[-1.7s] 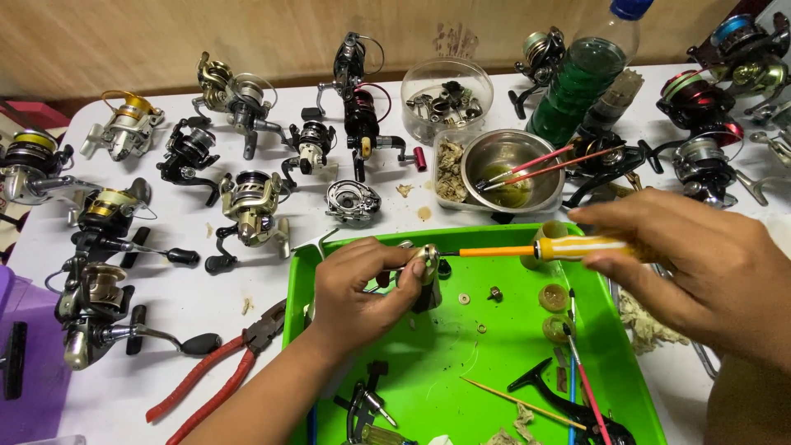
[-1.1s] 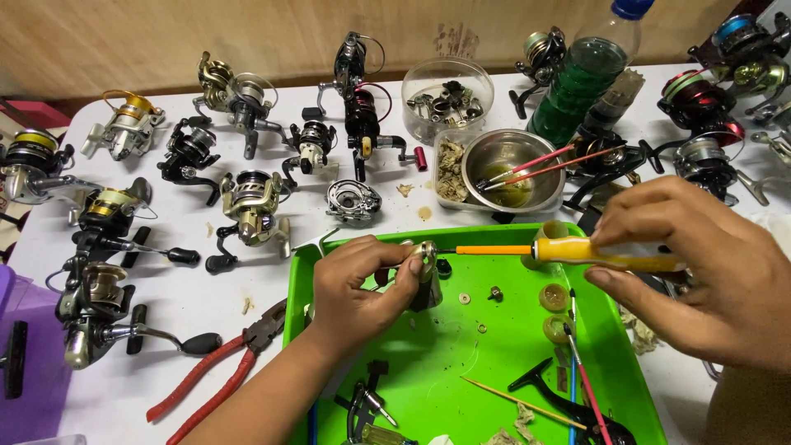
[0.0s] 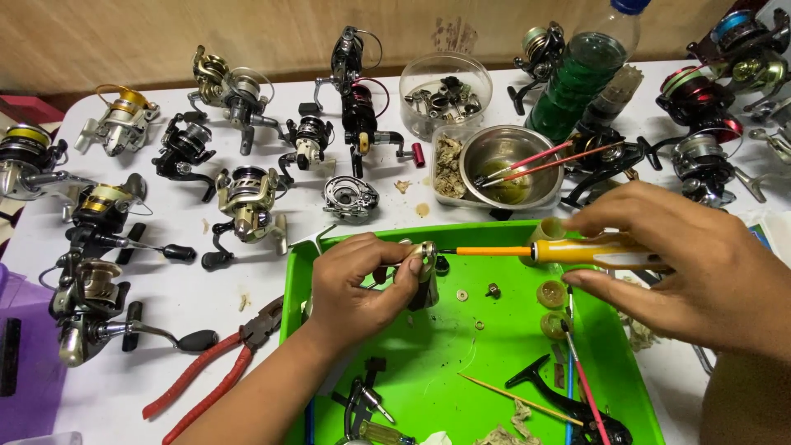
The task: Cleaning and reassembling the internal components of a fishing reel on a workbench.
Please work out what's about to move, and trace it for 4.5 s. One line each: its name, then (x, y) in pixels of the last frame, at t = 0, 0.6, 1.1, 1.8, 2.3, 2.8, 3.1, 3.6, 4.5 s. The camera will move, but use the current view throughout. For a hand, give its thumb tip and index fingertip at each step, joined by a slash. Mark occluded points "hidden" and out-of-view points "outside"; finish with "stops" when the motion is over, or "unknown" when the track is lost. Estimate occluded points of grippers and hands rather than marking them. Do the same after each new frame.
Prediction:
yellow and orange screwdriver: (554, 251) (553, 261) (554, 259) (555, 256) (517, 258) (526, 273) (558, 289) (521, 304) (513, 310)
left hand: (418, 260)/(415, 264) (421, 263)/(418, 268) (423, 262)/(423, 263) (442, 278)/(431, 247) (434, 269)/(428, 249) (436, 279)/(443, 268) (437, 289)/(445, 275) (436, 300)/(445, 267) (437, 302)/(436, 278)
right hand: (574, 286)/(572, 225) (575, 284)/(574, 250) (565, 280)/(564, 251) (566, 284)/(573, 243) (555, 284)/(525, 255) (557, 290)/(543, 273) (567, 312)/(546, 296) (557, 331)/(543, 300) (545, 335)/(533, 310)

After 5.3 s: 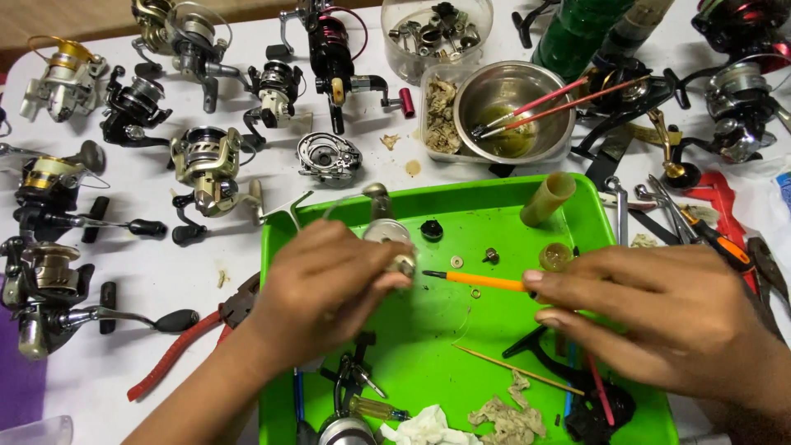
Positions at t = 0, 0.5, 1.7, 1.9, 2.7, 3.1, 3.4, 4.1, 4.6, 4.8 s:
yellow and orange screwdriver: (513, 286) (731, 234) (661, 258) stops
silver reel rotor with bail wire: (387, 244) (355, 249) (416, 261) (426, 249) (459, 164) (409, 220) (363, 231) (374, 246) (381, 253) (386, 263)
thin wooden stick: (517, 370) (517, 370) (517, 370) (517, 370) (517, 370) (517, 370) (517, 370) (562, 362) (623, 352) (608, 204)
left hand: (409, 283)/(408, 252) (333, 244)/(335, 242) (390, 210)/(440, 187) (394, 197)/(447, 156) (380, 182)/(282, 68) (402, 274)/(333, 108) (386, 249)/(340, 145) (418, 280)/(372, 160) (422, 288)/(386, 171) (427, 298)/(399, 180)
right hand: (543, 321)/(530, 286) (727, 260)/(733, 206) (631, 125)/(641, 61) (496, 229)/(467, 125) (509, 156)/(520, 136) (459, 238)/(467, 204) (469, 308)/(480, 270) (485, 360)/(484, 354) (515, 317)/(500, 305) (531, 251)/(516, 236)

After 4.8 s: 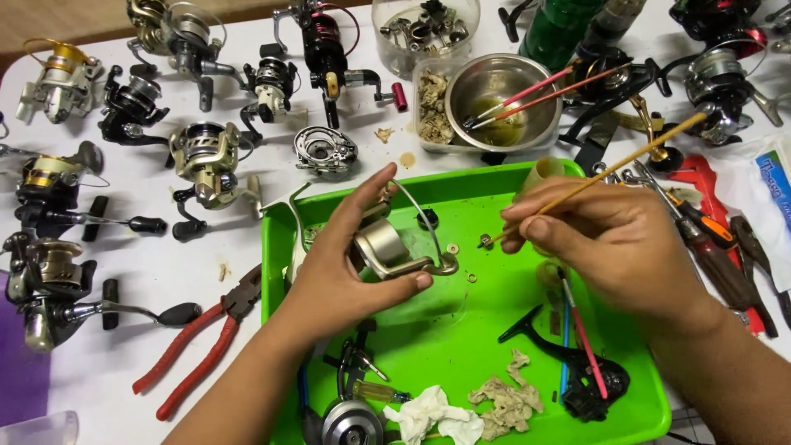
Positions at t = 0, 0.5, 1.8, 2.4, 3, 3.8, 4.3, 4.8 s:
silver reel rotor with bail wire: (386, 247) (384, 254) (386, 254) (386, 255) (386, 256) (379, 248) (358, 248) (373, 256)
thin wooden stick: (593, 180) (581, 258) (560, 277) (550, 284) (539, 290) (577, 254) (486, 331) (481, 353)
left hand: (426, 279)/(395, 167) (428, 290)/(397, 182) (427, 286)/(400, 186) (428, 285)/(403, 188) (430, 288)/(401, 187) (423, 284)/(389, 181) (406, 268)/(353, 168) (419, 289)/(376, 178)
right hand: (523, 230)/(509, 217) (515, 275)/(504, 265) (502, 285)/(497, 280) (499, 288)/(494, 283) (496, 293)/(491, 287) (533, 273)/(522, 259) (517, 351)/(488, 317) (512, 372)/(536, 366)

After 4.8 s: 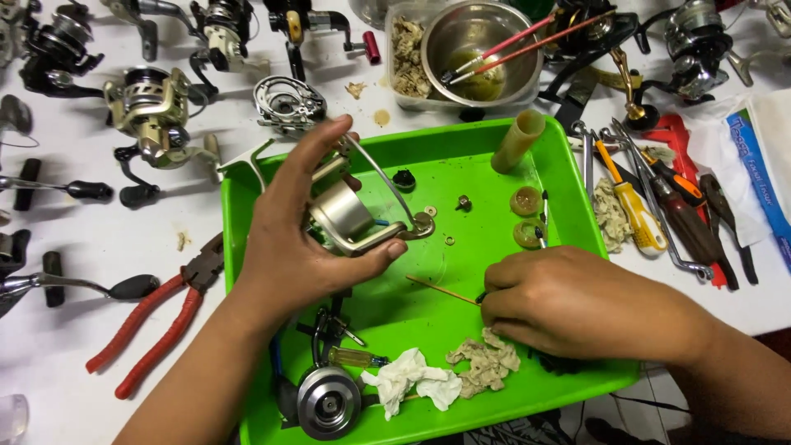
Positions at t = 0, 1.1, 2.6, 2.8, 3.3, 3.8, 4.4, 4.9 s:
silver reel rotor with bail wire: (344, 213) (359, 230) (358, 233) (358, 232) (354, 235) (354, 238) (358, 235) (364, 238)
crumpled dirty brown tissue: (483, 361) (410, 303) (405, 291) (409, 294) (425, 302) (432, 296) (410, 302) (418, 312)
left hand: (395, 248)/(345, 125) (412, 264)/(380, 150) (405, 269)/(380, 153) (401, 271)/(385, 159) (399, 278)/(378, 153) (402, 277)/(377, 156) (399, 274)/(390, 162) (404, 276)/(394, 164)
right hand: (489, 331)/(513, 325) (426, 278)/(423, 250) (455, 278)/(425, 253) (455, 288)/(433, 262) (458, 281)/(452, 263) (462, 279)/(455, 264) (469, 291)/(453, 267) (467, 289)/(453, 268)

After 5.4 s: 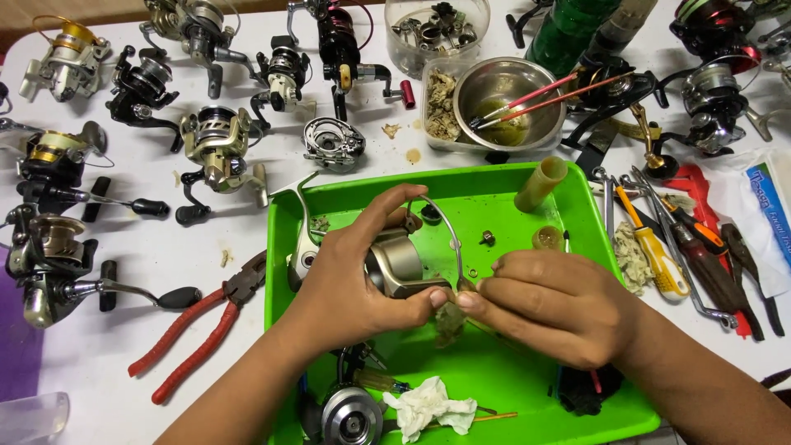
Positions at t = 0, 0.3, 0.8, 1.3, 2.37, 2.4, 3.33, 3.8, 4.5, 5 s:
silver reel rotor with bail wire: (398, 262) (391, 263) (407, 292) (412, 300) (426, 273) (425, 266) (413, 218) (413, 218) (390, 215) (392, 221)
crumpled dirty brown tissue: (450, 321) (467, 327) (474, 322) (461, 318) (487, 353) (485, 350) (465, 278) (466, 278) (488, 370) (486, 371)
left hand: (438, 298)/(425, 192) (435, 306)/(417, 188) (451, 334)/(446, 233) (451, 342)/(453, 247) (450, 329)/(470, 206) (448, 324)/(468, 198) (446, 255)/(435, 135) (450, 251)/(430, 134) (435, 247)/(381, 121) (431, 249)/(391, 126)
right hand: (484, 311)/(468, 295) (487, 299)/(482, 290) (479, 302)/(461, 308) (481, 338)/(469, 325) (503, 337)/(500, 317) (504, 331)/(503, 311) (503, 263)/(501, 249) (505, 264)/(498, 247) (543, 428)/(512, 398) outside

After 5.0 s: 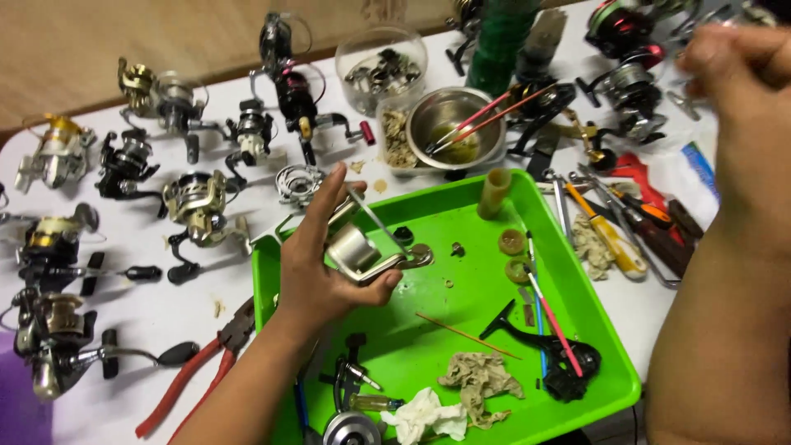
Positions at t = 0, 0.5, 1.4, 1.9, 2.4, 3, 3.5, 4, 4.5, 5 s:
silver reel rotor with bail wire: (355, 251) (348, 251) (358, 246) (357, 250) (361, 253) (367, 240) (378, 239) (409, 240) (410, 247) (395, 209)
left hand: (396, 270)/(338, 171) (394, 283)/(327, 167) (391, 277)/(362, 174) (390, 282)/(362, 182) (397, 291)/(369, 191) (408, 276)/(348, 174) (415, 288)/(336, 177) (298, 217)/(302, 165) (302, 210)/(321, 190) (396, 242)/(385, 206)
right hand: (701, 41)/(707, 39) outside (451, 235)/(426, 217) (431, 279)/(420, 250) (433, 271)/(419, 268) (422, 212)/(395, 177) (411, 204)/(396, 189) (424, 185)/(402, 192) (419, 192)/(396, 199) (426, 177)/(410, 162)

